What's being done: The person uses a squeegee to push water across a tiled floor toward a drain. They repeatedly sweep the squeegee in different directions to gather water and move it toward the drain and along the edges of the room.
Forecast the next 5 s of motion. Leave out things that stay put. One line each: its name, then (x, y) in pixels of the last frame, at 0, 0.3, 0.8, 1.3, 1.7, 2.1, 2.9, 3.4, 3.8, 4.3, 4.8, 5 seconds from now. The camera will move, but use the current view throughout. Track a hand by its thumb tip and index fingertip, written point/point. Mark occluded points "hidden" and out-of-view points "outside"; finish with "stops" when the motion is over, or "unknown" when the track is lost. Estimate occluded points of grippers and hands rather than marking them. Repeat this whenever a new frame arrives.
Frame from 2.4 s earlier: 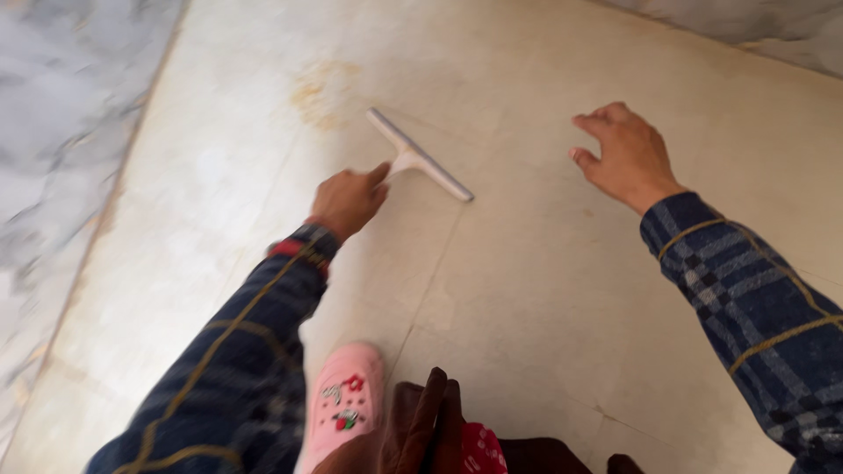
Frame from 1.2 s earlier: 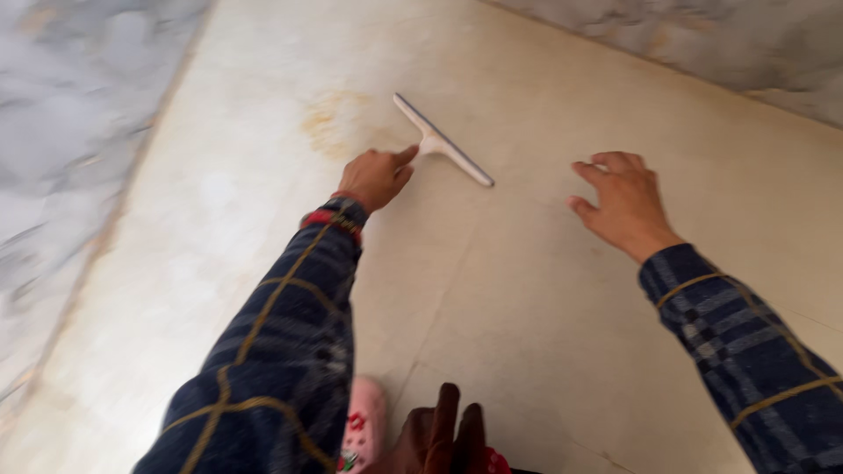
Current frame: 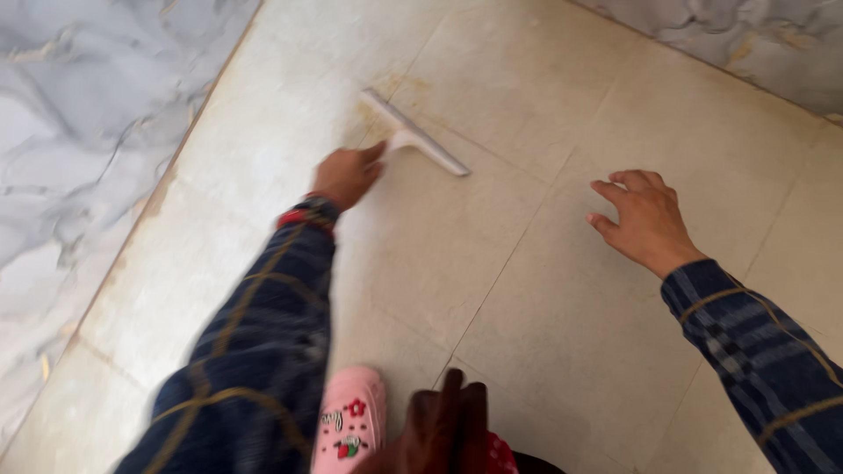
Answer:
white squeegee with blue blade: (407, 136) (239, 241) (429, 96) (371, 120) (214, 288) (326, 182) (195, 329) (219, 186) (185, 238) (107, 398) (296, 225) (268, 279)
left hand: (377, 165)/(383, 142) (215, 282)/(213, 259) (407, 133)/(403, 111) (350, 148)/(354, 126) (202, 317)/(198, 299) (310, 211)/(308, 185) (170, 378)/(171, 348) (212, 223)/(205, 195) (181, 275)/(174, 252) (114, 447)/(102, 422) (294, 252)/(292, 232) (252, 319)/(249, 291)
right hand: (589, 218)/(591, 186) (513, 205)/(512, 172) (572, 223)/(573, 189) (560, 214)/(563, 183) (444, 222)/(441, 190) (458, 250)/(446, 212) (403, 247)/(390, 215) (351, 270)/(342, 234) (350, 278)/(340, 246) (285, 282)/(266, 249) (378, 278)/(366, 243) (384, 272)/(371, 240)

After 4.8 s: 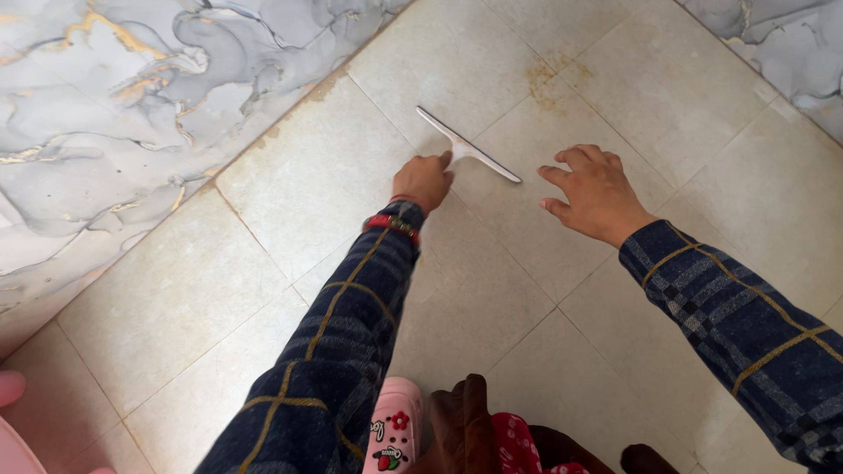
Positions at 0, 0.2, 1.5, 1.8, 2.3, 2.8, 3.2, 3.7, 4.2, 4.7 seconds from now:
white squeegee with blue blade: (462, 147) (421, 185) (443, 243) (329, 269) (551, 166) (401, 236) (483, 124) (567, 143) (579, 274) (761, 456)
left hand: (452, 170)/(452, 153) (395, 215)/(398, 191) (407, 269)/(417, 242) (282, 285)/(299, 260) (535, 196)/(534, 170) (360, 251)/(374, 234) (460, 163)/(454, 167) (577, 182)/(583, 181) (631, 230)/(605, 209) (644, 288)/(671, 247)
right hand: (546, 206)/(543, 175) (549, 205)/(545, 175) (603, 208)/(601, 178) (600, 200)/(598, 167) (614, 225)/(614, 194) (610, 221)/(608, 189) (552, 202)/(562, 200) (581, 168)/(577, 161) (615, 314)/(604, 285) outside

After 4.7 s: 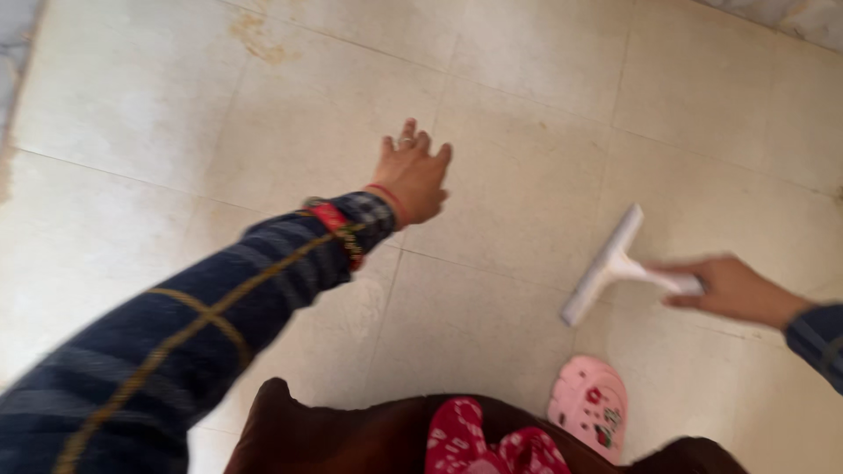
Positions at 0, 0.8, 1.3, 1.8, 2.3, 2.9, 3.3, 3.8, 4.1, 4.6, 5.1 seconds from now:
white squeegee with blue blade: (614, 265) (521, 208) (596, 202) (591, 173) (716, 295) (657, 155) (755, 360) (756, 287) (765, 376) outside outside
left hand: (445, 197)/(447, 144) (445, 183)/(445, 129) (472, 188)/(475, 138) (524, 195)/(534, 143) (527, 198)/(537, 146) (578, 205)/(589, 156) (690, 222)/(703, 174) (797, 312)/(828, 270) (813, 330)/(831, 289) (826, 364)/(839, 326) outside
right hand: (662, 301)/(648, 264) (577, 246)/(549, 211) (644, 241)/(628, 210) (638, 223)/(614, 185) (756, 352)/(749, 314) (687, 206)/(675, 170) (790, 434)/(786, 383) (768, 345)/(769, 308) (778, 448)/(791, 406) outside (708, 369)/(711, 342)

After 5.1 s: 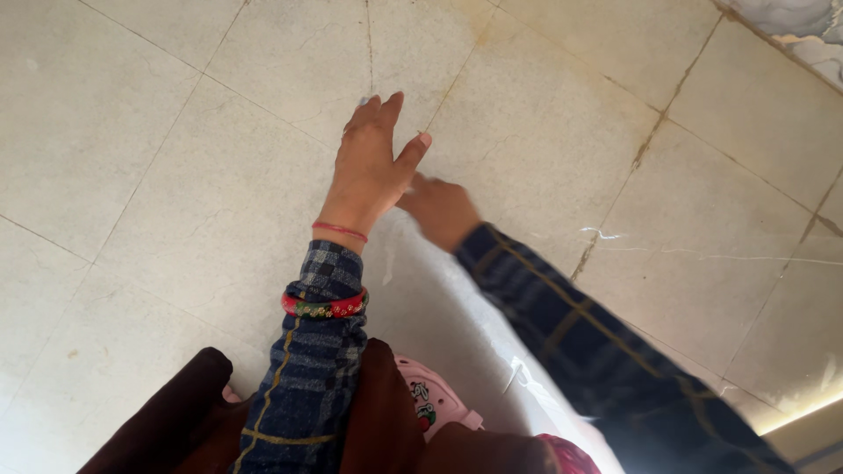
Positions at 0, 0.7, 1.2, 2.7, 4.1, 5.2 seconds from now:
white squeegee with blue blade: (579, 186) (541, 189) (374, 100) (619, 129) (705, 125) (648, 115)
left hand: (425, 139)/(395, 96) (429, 133)/(404, 93) (381, 127)/(355, 92) (439, 117)/(414, 80) (482, 121)/(459, 84) (474, 122)/(452, 83)
right hand: (423, 210)/(396, 195) (622, 217)/(580, 185) (441, 138)/(400, 115) (686, 188)/(657, 141) (772, 185)/(749, 139) (707, 188)/(687, 134)

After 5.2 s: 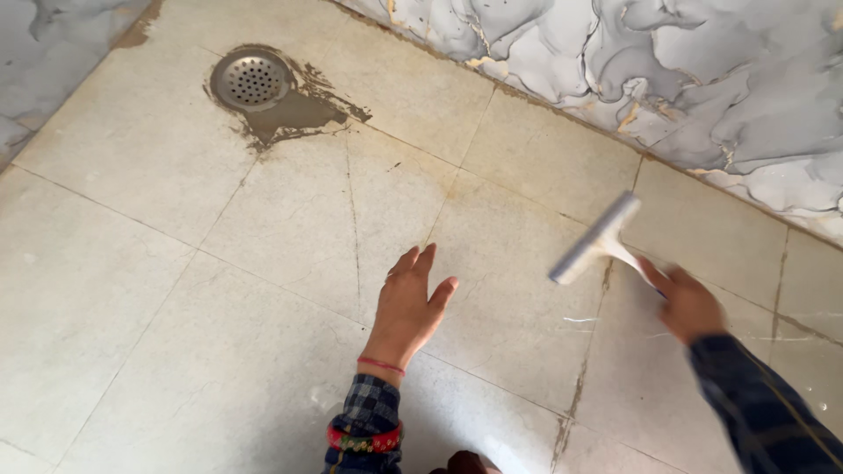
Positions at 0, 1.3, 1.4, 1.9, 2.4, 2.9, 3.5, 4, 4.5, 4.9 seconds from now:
white squeegee with blue blade: (603, 241) (627, 256) (649, 267) (527, 202) (500, 159) (736, 312) (545, 235) (719, 348) (538, 299) (679, 382)
left hand: (453, 281)/(429, 246) (516, 277)/(494, 232) (543, 285)/(529, 238) (522, 232)/(515, 211) (477, 268)/(487, 236) (539, 279)/(565, 247) (568, 275)/(602, 235) (552, 283)/(585, 247) (560, 297)/(597, 264) (551, 297)/(584, 262)
right hand: (672, 302)/(640, 257) (701, 296)/(698, 283) (727, 309)/(726, 295) (600, 219)/(600, 208) (556, 168)/(556, 171) (823, 365)/(822, 360) (601, 266)/(605, 264) (808, 393)/(809, 389) (602, 318)/(607, 312) (775, 430)/(769, 409)

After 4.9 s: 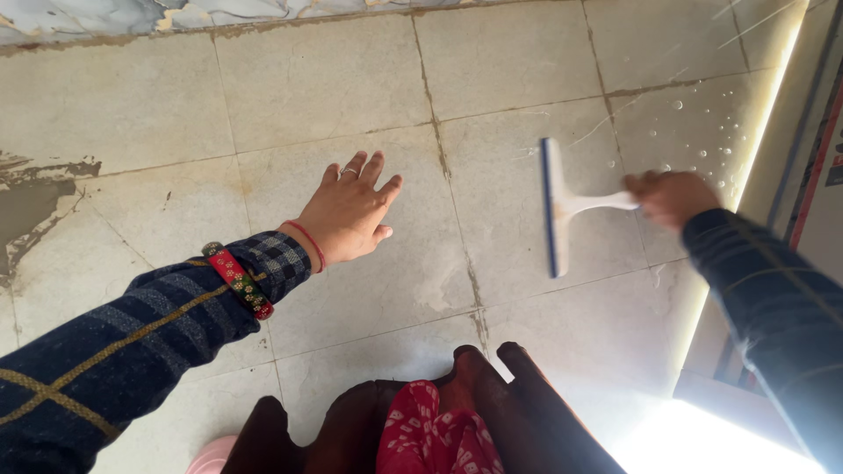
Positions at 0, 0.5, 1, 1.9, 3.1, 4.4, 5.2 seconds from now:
white squeegee with blue blade: (562, 207) (456, 222) (551, 232) (446, 270) (456, 161) (555, 117) (355, 121)
left hand: (386, 232)/(395, 178) (399, 229)/(411, 178) (399, 229)/(410, 178) (414, 208)/(421, 153) (401, 202)/(408, 145) (394, 204)/(402, 147) (416, 197)/(424, 143)
right hand: (644, 199)/(634, 184) (508, 224)/(528, 207) (616, 223)/(611, 217) (506, 254)/(504, 247) (517, 153)/(521, 153) (623, 130)/(611, 116) (418, 115)/(407, 102)

